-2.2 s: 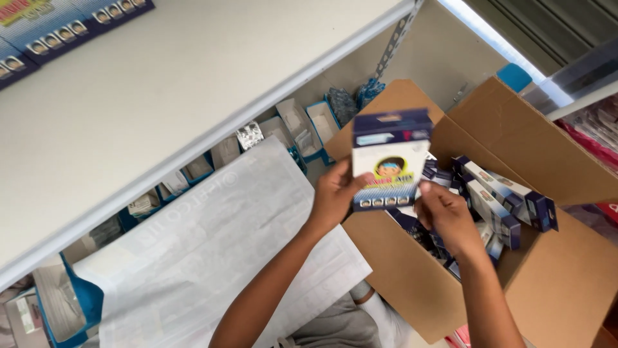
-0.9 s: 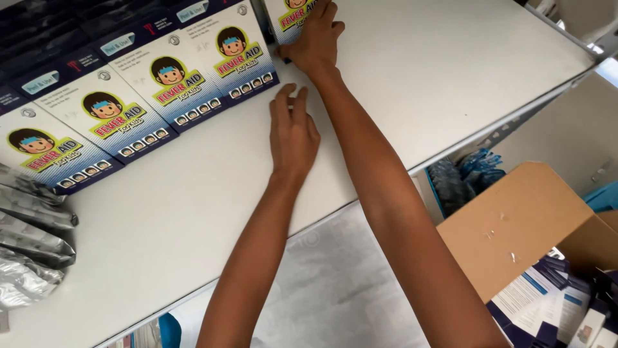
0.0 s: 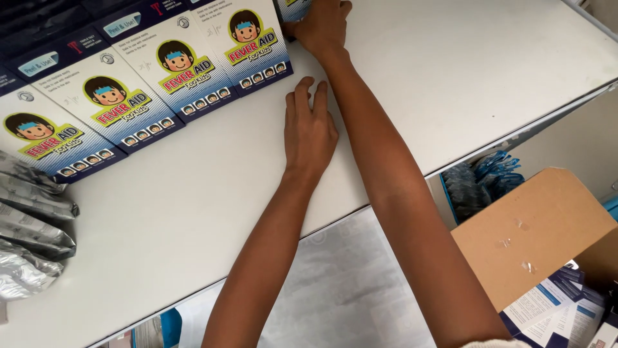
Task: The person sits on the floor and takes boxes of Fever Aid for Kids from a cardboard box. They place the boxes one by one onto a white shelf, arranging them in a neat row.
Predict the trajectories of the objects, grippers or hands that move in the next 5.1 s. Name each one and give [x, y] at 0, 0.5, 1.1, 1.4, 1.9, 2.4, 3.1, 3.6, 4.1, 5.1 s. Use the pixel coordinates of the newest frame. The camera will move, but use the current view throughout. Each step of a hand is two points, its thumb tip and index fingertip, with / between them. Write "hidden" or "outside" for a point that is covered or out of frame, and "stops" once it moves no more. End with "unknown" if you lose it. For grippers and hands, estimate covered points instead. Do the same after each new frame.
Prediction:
Fever Aid for Kids box: [295, 10] [296, 5] [310, 9] [310, 9] [310, 9] [310, 9] [310, 9] [310, 9] [310, 9] hidden
Fever Aid for Kids box: [536, 309] [536, 309] [536, 309] [536, 309] [542, 297] [536, 295] outside [559, 202] [381, 65] [318, 19]
left hand: [315, 114]/[322, 83] [319, 115]/[322, 84] [316, 102]/[323, 76] [405, 154]/[429, 142] outside/[540, 341] [524, 340]/[509, 332] [538, 336]/[538, 299] [494, 225]/[479, 195] [349, 104]/[336, 78] [328, 46]/[308, 31]
right hand: [285, 29]/outside [284, 30]/outside [443, 204]/[441, 189] outside [554, 312]/[534, 287] [567, 295]/[547, 273] outside [564, 252]/[601, 226] [340, 114]/[424, 78] [320, 35]/[341, 4]

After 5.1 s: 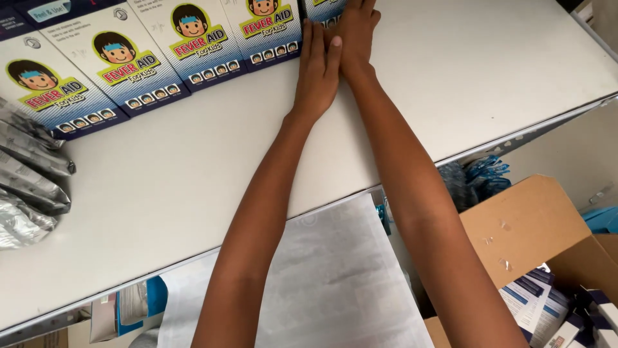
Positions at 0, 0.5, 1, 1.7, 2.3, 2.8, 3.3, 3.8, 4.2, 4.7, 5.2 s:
Fever Aid for Kids box: [523, 302] [523, 302] [523, 302] [519, 293] [598, 309] [534, 302] [470, 150] [382, 43] [354, 14] [323, 10] [324, 8]
left hand: [337, 37]/[316, 19] [335, 36]/[308, 21] [376, 48]/[368, 36] outside/[460, 343] outside/[477, 336] [515, 338]/[506, 295] [420, 208]/[395, 164] [362, 89]/[334, 43] [342, 96]/[327, 71] [330, 109]/[319, 83] [331, 108]/[320, 83]
right hand: [327, 26]/outside [305, 18]/outside [416, 95]/[429, 78] [522, 309]/[537, 306] outside outside/[578, 339] [402, 231]/[524, 194] [348, 92]/[424, 53] [325, 56]/[395, 9] [307, 33]/outside [302, 29]/outside

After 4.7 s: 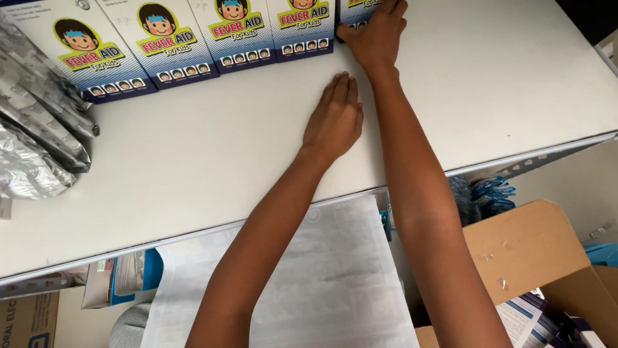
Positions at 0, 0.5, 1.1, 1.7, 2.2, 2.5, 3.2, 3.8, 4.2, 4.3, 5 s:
Fever Aid for Kids box: [519, 318] [519, 318] [519, 318] [514, 304] [561, 321] outside [499, 212] [411, 74] [397, 46] [397, 44] [390, 21]
left hand: [357, 105]/[350, 80] [357, 104]/[350, 80] [371, 123]/[375, 114] outside outside/[467, 339] outside/[545, 318] [467, 248]/[454, 218] [398, 69]/[391, 56] [389, 54]/[389, 52] [389, 53]/[385, 40] [389, 57]/[378, 31]
right hand: [343, 32]/outside [340, 28]/outside [483, 273]/[475, 260] [511, 313]/[531, 310] [597, 331]/[596, 315] outside/[612, 346] [431, 255]/[556, 244] [396, 70]/[435, 50] [392, 39]/[403, 53] [386, 38]/[402, 52] [371, 28]/outside

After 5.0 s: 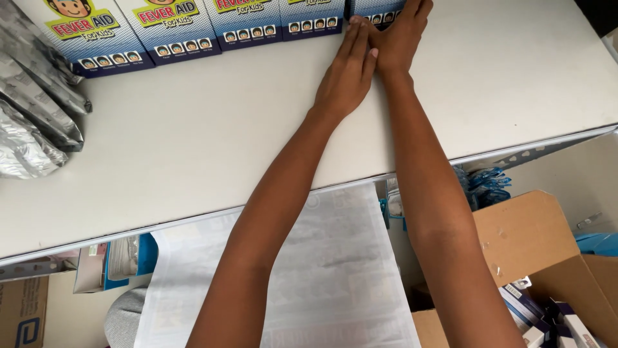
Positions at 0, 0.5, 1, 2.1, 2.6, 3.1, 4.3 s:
Fever Aid for Kids box: [377, 11] outside outside outside outside stops
left hand: [374, 50]/[363, 22] [374, 52]/[361, 24] [373, 55]/[357, 26] [373, 59]/[356, 30] [376, 63]/[362, 31] [374, 65]/[360, 33] [466, 332]/[475, 305]
right hand: [358, 18]/outside [363, 10]/outside outside outside outside outside outside

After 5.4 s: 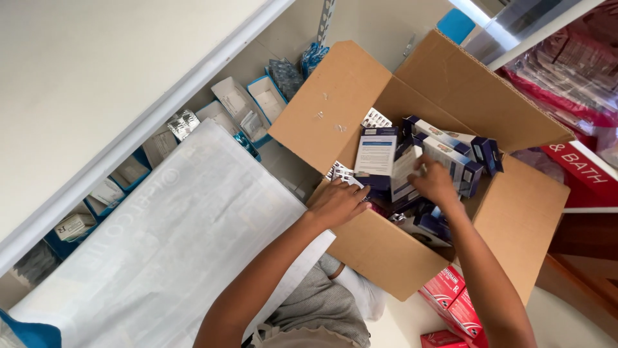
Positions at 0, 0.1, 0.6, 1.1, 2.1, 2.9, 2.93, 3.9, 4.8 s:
Fever Aid for Kids box: [407, 174] [412, 175] [376, 165] [349, 130] outside outside outside hidden outside
left hand: [368, 205]/[363, 193] [369, 205]/[368, 182] [366, 177]/[357, 154] [329, 147]/[316, 132] [95, 25]/[69, 11] [107, 65]/[96, 42] [107, 65]/[96, 42] [101, 67]/[85, 39] [98, 67]/[88, 42]
right hand: [410, 178]/[418, 167] [420, 169]/[425, 163] [412, 140]/[400, 156] [389, 169]/[407, 147] [114, 73]/outside outside outside outside outside

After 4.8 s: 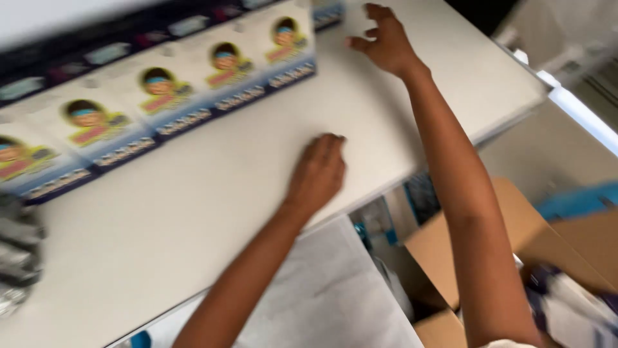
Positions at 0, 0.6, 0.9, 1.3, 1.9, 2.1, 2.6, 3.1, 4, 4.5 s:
Fever Aid for Kids box: hidden [491, 303] [512, 270] [571, 311] [610, 327] [584, 296] [453, 96] [372, 13] [347, 8] [351, 6]
left hand: [339, 158]/[342, 140] [382, 187]/[394, 172] [524, 332]/[551, 316] [509, 334]/[522, 298] [580, 321]/[603, 265] [585, 303]/outside [370, 142]/[367, 122] [346, 159]/[362, 143] [342, 153]/[354, 137] [341, 153]/[353, 139]
right hand: [347, 43]/[368, 6] outside/[560, 337] [480, 302]/[515, 267] [566, 300]/[582, 295] [534, 337]/outside [496, 309]/[617, 281] [406, 138]/[504, 85] [343, 52]/[403, 5] [328, 37]/outside [360, 28]/outside

